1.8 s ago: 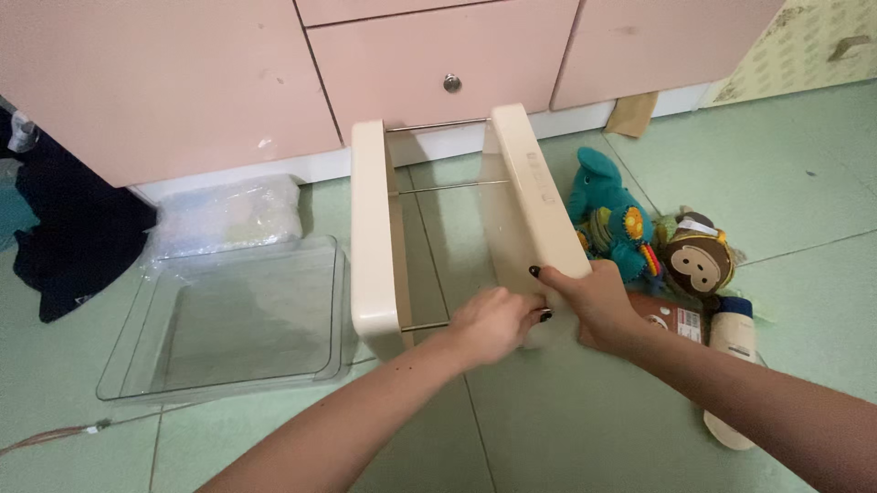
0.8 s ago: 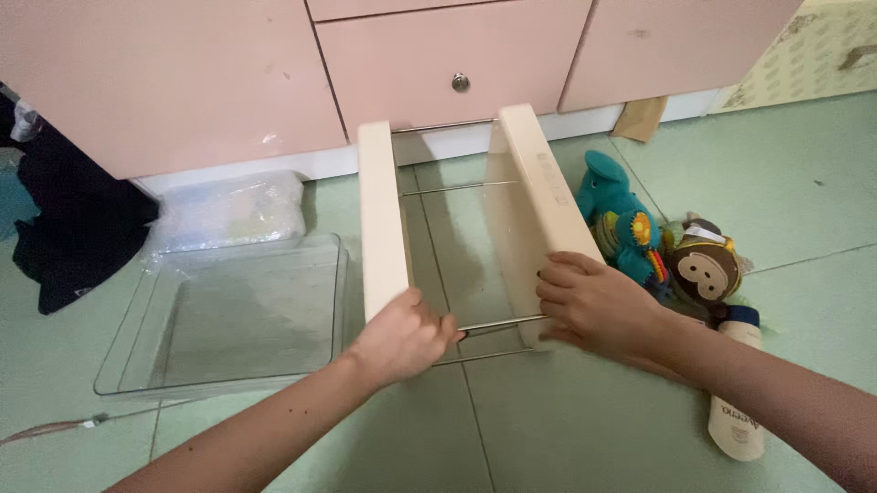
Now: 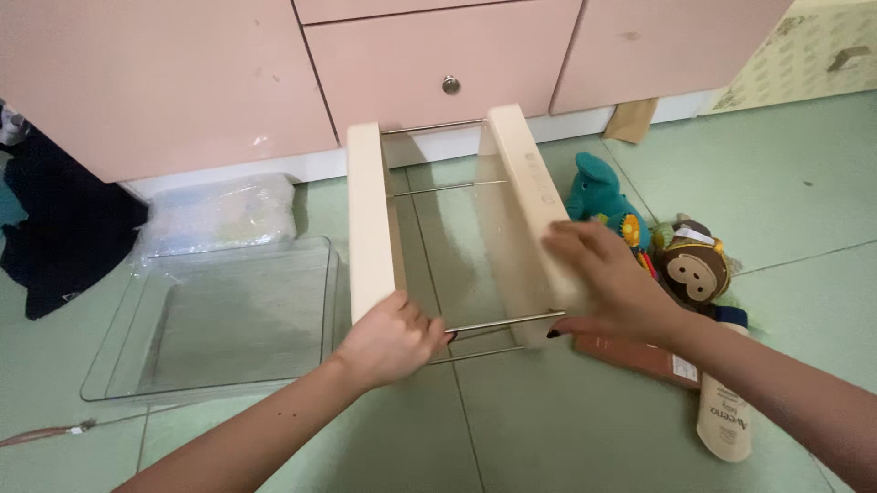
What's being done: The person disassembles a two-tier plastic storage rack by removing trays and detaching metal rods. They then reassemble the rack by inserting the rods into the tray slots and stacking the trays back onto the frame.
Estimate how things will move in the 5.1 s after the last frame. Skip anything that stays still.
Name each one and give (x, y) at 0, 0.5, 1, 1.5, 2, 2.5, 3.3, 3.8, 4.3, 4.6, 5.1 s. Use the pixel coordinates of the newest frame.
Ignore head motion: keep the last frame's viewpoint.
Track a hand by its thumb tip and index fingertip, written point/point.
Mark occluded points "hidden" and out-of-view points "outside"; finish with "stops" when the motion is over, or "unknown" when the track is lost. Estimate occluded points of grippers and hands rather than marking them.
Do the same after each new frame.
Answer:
beige tray with metal rods: (375, 236) (391, 259) (389, 261) (384, 260) (377, 263) (370, 274) (368, 281) (369, 282) (373, 348) (379, 289) (377, 300)
beige tray with logo: (528, 219) (549, 239) (566, 282) (563, 298) (557, 295) (554, 301) (558, 305) (558, 312) (564, 318) (564, 328) (565, 318)
left hand: (446, 337)/(412, 337) (407, 246)/(380, 176) (476, 218)/(467, 145) (501, 192)/(515, 188) (510, 183)/(510, 176) (496, 193)/(509, 188) (501, 189)/(499, 194) (510, 191)/(508, 194) (478, 246)/(479, 212) (445, 379)/(427, 341) (402, 469)/(362, 430)
right hand: (555, 324)/(547, 238) (563, 262)/(569, 255) (544, 181)/(562, 147) (519, 194)/(523, 152) (521, 208)/(526, 162) (525, 206)/(519, 188) (536, 218)/(535, 200) (532, 213)/(539, 193) (592, 225)/(585, 181) (609, 359)/(561, 329) (598, 347)/(554, 308)

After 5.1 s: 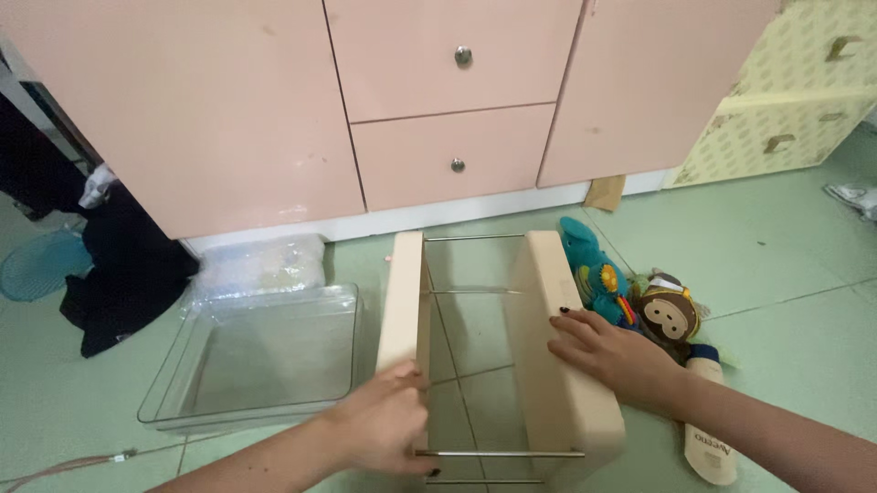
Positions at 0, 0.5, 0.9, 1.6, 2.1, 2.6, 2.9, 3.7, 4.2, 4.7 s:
beige tray with metal rods: (403, 336) (394, 363) (403, 316) (403, 232) (404, 266) (405, 268) (407, 267) (400, 258) (404, 366) (397, 367)
beige tray with logo: (559, 349) (573, 354) (571, 302) (562, 246) (555, 264) (554, 264) (555, 264) (552, 254) (557, 349) (548, 351)
left hand: (430, 472)/(395, 442) (430, 358)/(381, 334) (441, 253)/(403, 240) (468, 310)/(434, 284) (462, 254)/(430, 254) (454, 268)/(436, 246) (460, 253)/(439, 249) (499, 217)/(475, 211) (427, 244)/(422, 198) (416, 264)/(414, 229)
right hand: (589, 374)/(549, 340) (576, 307)/(554, 270) (622, 272)/(614, 256) (591, 264)/(571, 270) (588, 232)/(569, 246) (556, 306)/(562, 288) (562, 292)/(559, 294) (551, 228)/(550, 233) (553, 196)/(540, 217) (535, 225)/(532, 237)

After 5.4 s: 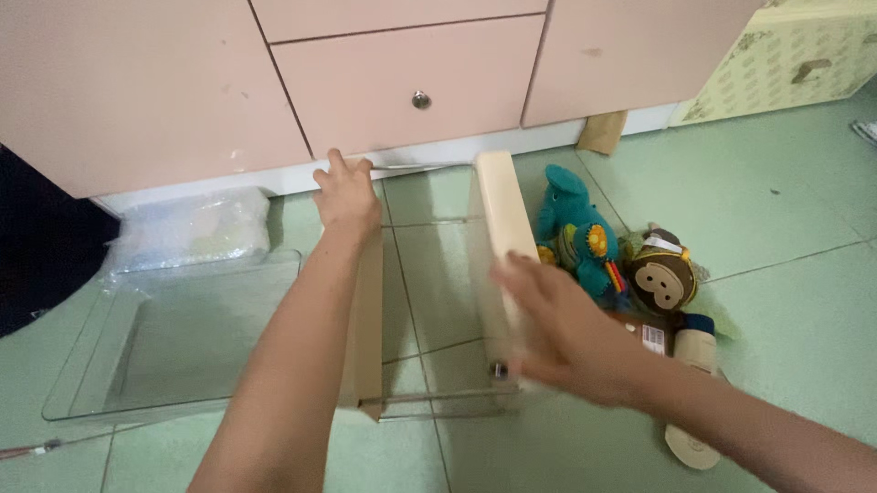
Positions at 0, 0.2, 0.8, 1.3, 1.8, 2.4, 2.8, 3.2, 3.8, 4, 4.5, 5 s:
beige tray with metal rods: (362, 301) (361, 301) (358, 269) (355, 256) (359, 258) (353, 295) (354, 303) (349, 283) (357, 290) (359, 296) (362, 303) (366, 304)
beige tray with logo: (499, 253) (507, 264) (502, 236) (507, 228) (509, 233) (529, 307) (534, 320) (529, 327) (532, 313) stops
left hand: (361, 202)/(367, 171) (378, 194)/(370, 156) (513, 359)/(517, 357) (506, 339)/(522, 334) (505, 344)/(507, 344) (490, 442)/(477, 438) (479, 378)/(484, 366) (471, 217)/(484, 189) (458, 196)/(451, 203) (453, 198)/(449, 205) (458, 196)/(460, 196) (458, 196)/(458, 201)
right hand: (508, 369)/(499, 269) (519, 413)/(481, 327) (528, 364)/(524, 324) (544, 346)/(523, 303) (540, 347)/(506, 301) (484, 233)/(506, 170) (493, 242)/(512, 177) (495, 238)/(505, 182) (498, 235)/(493, 195) (496, 227)/(496, 190) (498, 222)/(499, 193) (499, 219)/(503, 194)

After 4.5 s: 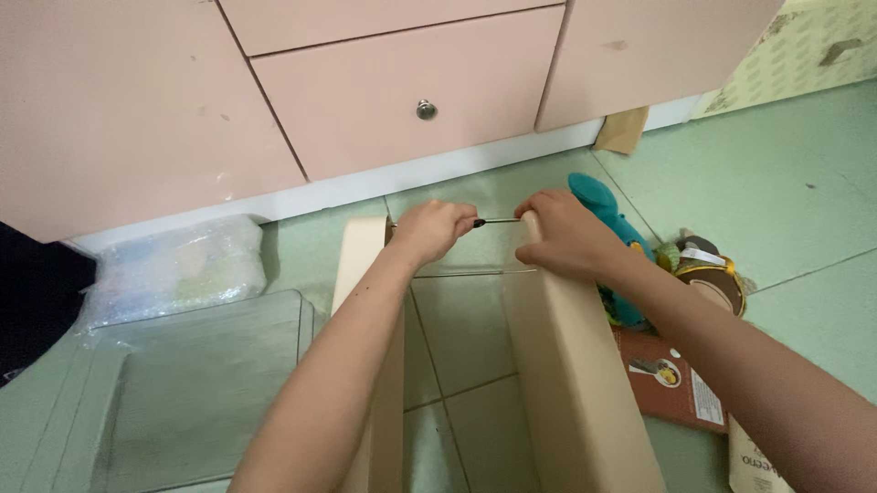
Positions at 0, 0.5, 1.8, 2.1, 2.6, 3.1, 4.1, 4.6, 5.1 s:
beige tray with metal rods: (370, 353) (375, 355) (324, 347) (332, 349) (339, 357) (328, 368) (312, 428) (302, 405) (283, 431)
beige tray with logo: (575, 363) (573, 362) (609, 349) (600, 350) (546, 350) (494, 377) (541, 361) (579, 326) (551, 296)
left hand: (473, 222)/(474, 221) (473, 222)/(472, 226) (399, 215)/(389, 229) (414, 217)/(408, 227) (442, 230)/(439, 225) (415, 235)/(424, 235) (346, 332)/(300, 250) (277, 364)/(244, 294) (184, 401)/(176, 335)
right hand: (525, 254)/(522, 219) (525, 251)/(526, 218) (581, 244)/(580, 210) (561, 235)/(563, 202) (573, 207)/(588, 172) (529, 359)/(559, 300) (623, 377)/(622, 347) (667, 343)/(664, 297) (630, 310)/(625, 273)

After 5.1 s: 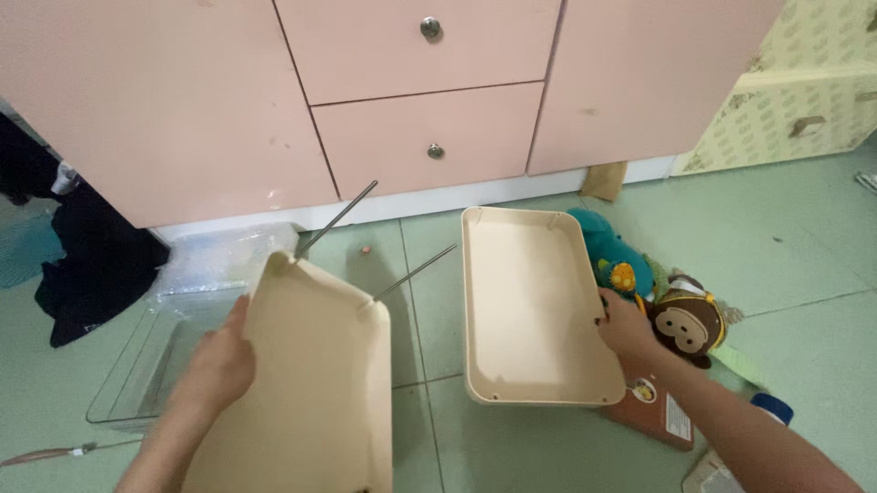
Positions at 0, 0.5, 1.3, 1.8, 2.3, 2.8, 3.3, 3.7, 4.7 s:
beige tray with metal rods: (304, 390) (290, 398) (338, 407) (388, 414) (474, 416) (461, 386) (473, 370) (471, 366) (471, 363)
beige tray with logo: (537, 307) (488, 297) (486, 277) (470, 249) stops
left hand: (240, 343)/(240, 296) (207, 378)/(202, 325) (251, 403)/(241, 353) (302, 435)/(280, 401) (427, 440)/(399, 439) (452, 447)/(409, 446) (476, 433)/(437, 443) (476, 427)/(431, 440) (416, 403)/(423, 392)
right hand: (600, 319)/(598, 289) (541, 330)/(541, 314) (504, 316)/(529, 299) (481, 272)/(471, 282) (650, 301)/(609, 328) (594, 356)/(566, 360) (592, 328)/(561, 342) (575, 329)/(548, 335) (649, 239)/(608, 256)

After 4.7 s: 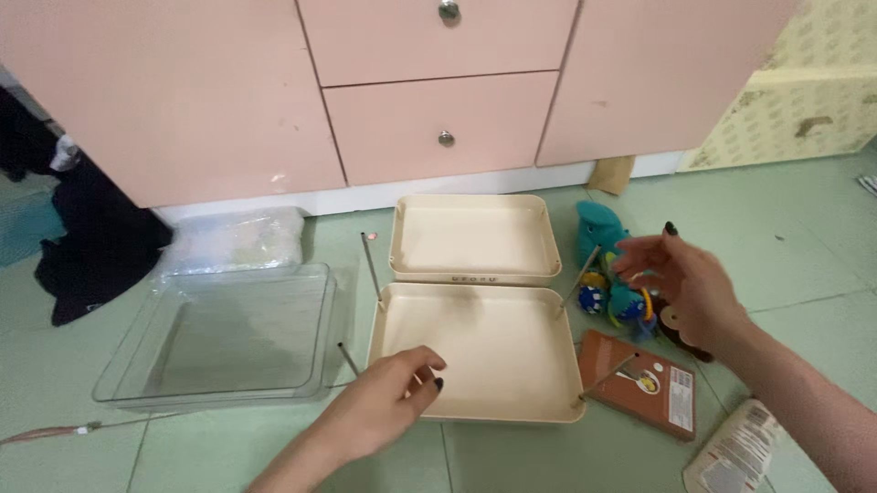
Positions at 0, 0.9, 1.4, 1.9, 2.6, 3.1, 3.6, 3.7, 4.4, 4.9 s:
clear plastic tray: (225, 336) (225, 336) (229, 332) (230, 329) (220, 331) (190, 279) (328, 168) (366, 162) (485, 283) (467, 310)
left hand: (430, 387)/(436, 377) (200, 345)/(192, 340) (148, 349)/(131, 323) (125, 375)/(123, 356) (110, 372)/(110, 360) (70, 319)/(73, 311) (172, 206)/(160, 197) (209, 205)/(197, 189) (351, 300)/(348, 284) (342, 330)/(339, 327)
right hand: (666, 233)/(623, 250) (280, 420)/(300, 365) (307, 342)/(342, 308) (327, 346)/(341, 318) (320, 352)/(333, 326) (301, 305)/(314, 267) (484, 207)/(498, 145) (522, 211)/(542, 146) (598, 329)/(631, 269) (589, 360)/(604, 291)

